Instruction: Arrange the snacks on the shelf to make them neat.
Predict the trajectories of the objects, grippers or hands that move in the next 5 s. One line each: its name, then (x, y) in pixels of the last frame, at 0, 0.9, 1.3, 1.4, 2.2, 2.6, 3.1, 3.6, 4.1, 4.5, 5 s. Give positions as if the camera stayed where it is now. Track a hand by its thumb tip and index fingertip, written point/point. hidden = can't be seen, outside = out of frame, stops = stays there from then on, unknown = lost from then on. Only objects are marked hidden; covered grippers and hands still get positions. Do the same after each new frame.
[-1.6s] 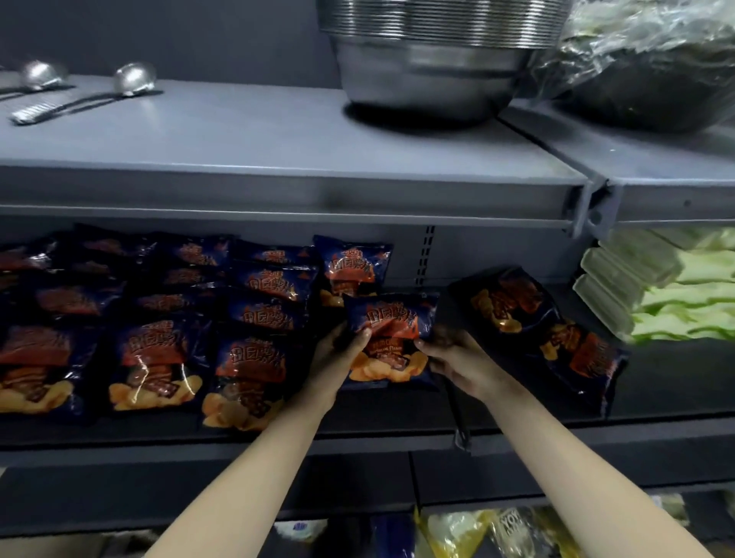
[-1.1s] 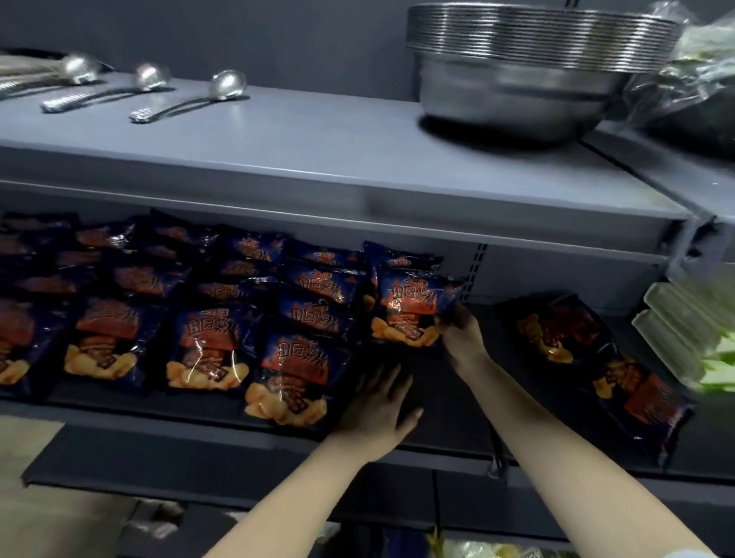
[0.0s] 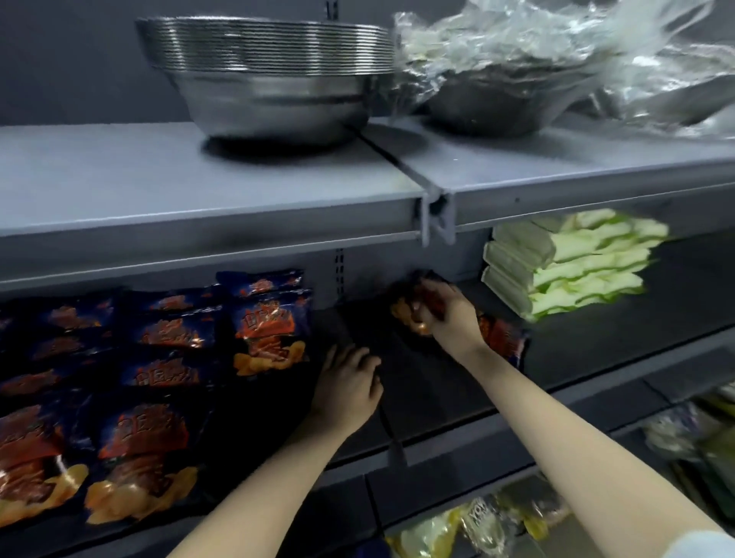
blue and orange chip bag: (418, 304) (435, 311) (413, 306) (403, 307) (332, 378) (327, 336) (310, 370) (303, 389) (301, 351) (281, 359) (282, 359)
blue and orange chip bag: (142, 458) (142, 458) (142, 458) (142, 458) (142, 458) (142, 458) (142, 458) (142, 458) (174, 445) (190, 435) (195, 421)
left hand: (374, 385)/(375, 371) (427, 337)/(437, 292) (397, 326)/(397, 286) (386, 323)/(374, 282) (323, 361)/(307, 335) (281, 348)/(267, 333) (282, 371)/(279, 351) (308, 368)/(315, 292) (219, 494)/(188, 450) (228, 479)/(170, 443) (229, 448)/(138, 410)
right hand: (416, 308)/(420, 282) (456, 334)/(442, 313) (451, 333)/(444, 295) (437, 323)/(454, 282) (346, 365)/(343, 350) (346, 346)/(349, 328) (353, 384)/(317, 366) (321, 399)/(312, 356) (315, 366)/(312, 342) (291, 373)/(290, 354) (292, 377)/(295, 355)

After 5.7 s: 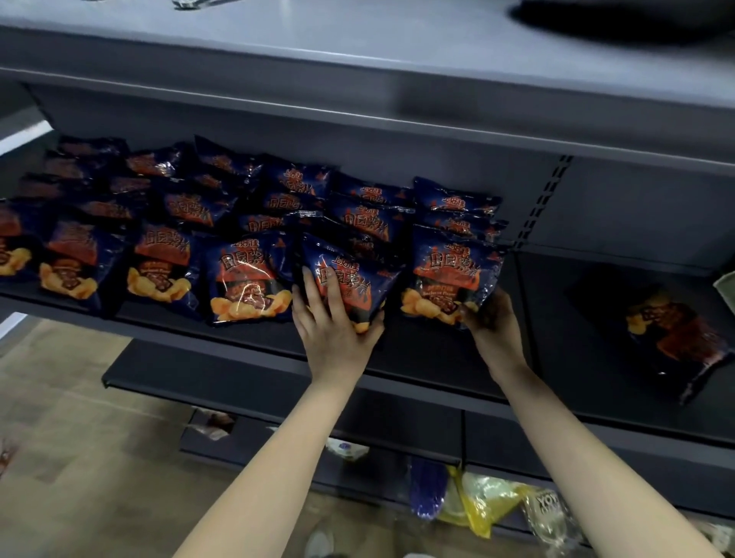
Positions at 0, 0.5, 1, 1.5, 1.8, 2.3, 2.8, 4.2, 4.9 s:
blue and orange chip bag: (678, 337) (678, 337) (678, 337) (678, 337) (678, 337) (682, 346) (679, 347) (596, 344) (513, 305)
blue and orange chip bag: (348, 283) (340, 289) (333, 298) stops
left hand: (383, 311)/(325, 268) (421, 335)/(391, 286) (471, 347)/(459, 305) (474, 352)/(465, 306) (577, 348)/(579, 300) (689, 410)/(708, 341) (668, 401)/(692, 348) (569, 388)/(590, 281) (504, 311)/(498, 271)
right hand: (459, 309)/(475, 285) (463, 314)/(479, 285) (465, 310)/(479, 289) (485, 310)/(483, 285) (620, 307)/(624, 281) (715, 372)/(722, 356) (708, 359)/(706, 350) (625, 340)/(661, 315) (521, 332)/(517, 303)

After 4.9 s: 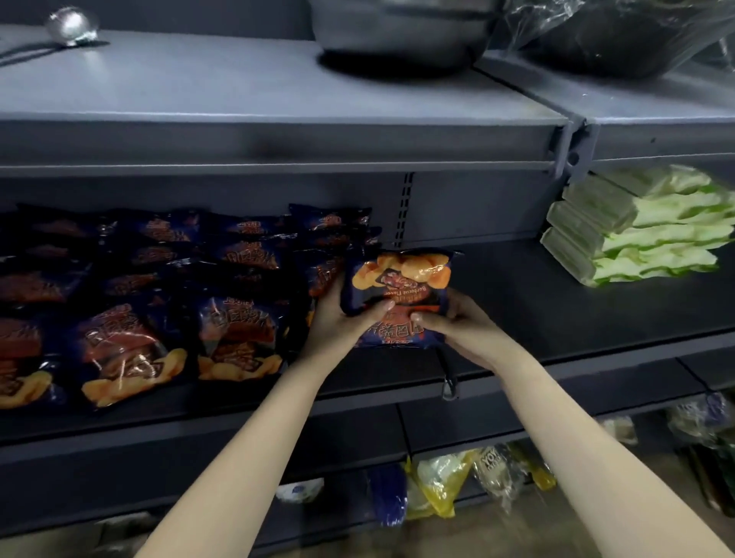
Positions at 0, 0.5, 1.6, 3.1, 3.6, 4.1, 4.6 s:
blue and orange chip bag: (399, 298) (358, 318) (371, 314) stops
blue and orange chip bag: (241, 336) (241, 336) (253, 324) (226, 352) stops
blue and orange chip bag: (129, 351) (129, 351) (129, 351) (130, 340) (122, 339) (72, 357) (72, 357)
left hand: (391, 305)/(377, 272) (356, 334)/(344, 290) (276, 340)/(254, 291) (183, 365)/(126, 314) (165, 361)/(109, 314) (9, 389)/outside outside
right hand: (408, 319)/(403, 296) (360, 329)/(368, 317) (282, 336)/(274, 307) (164, 287)/(169, 289) (159, 270)/(150, 264) (69, 320)/(36, 310) outside

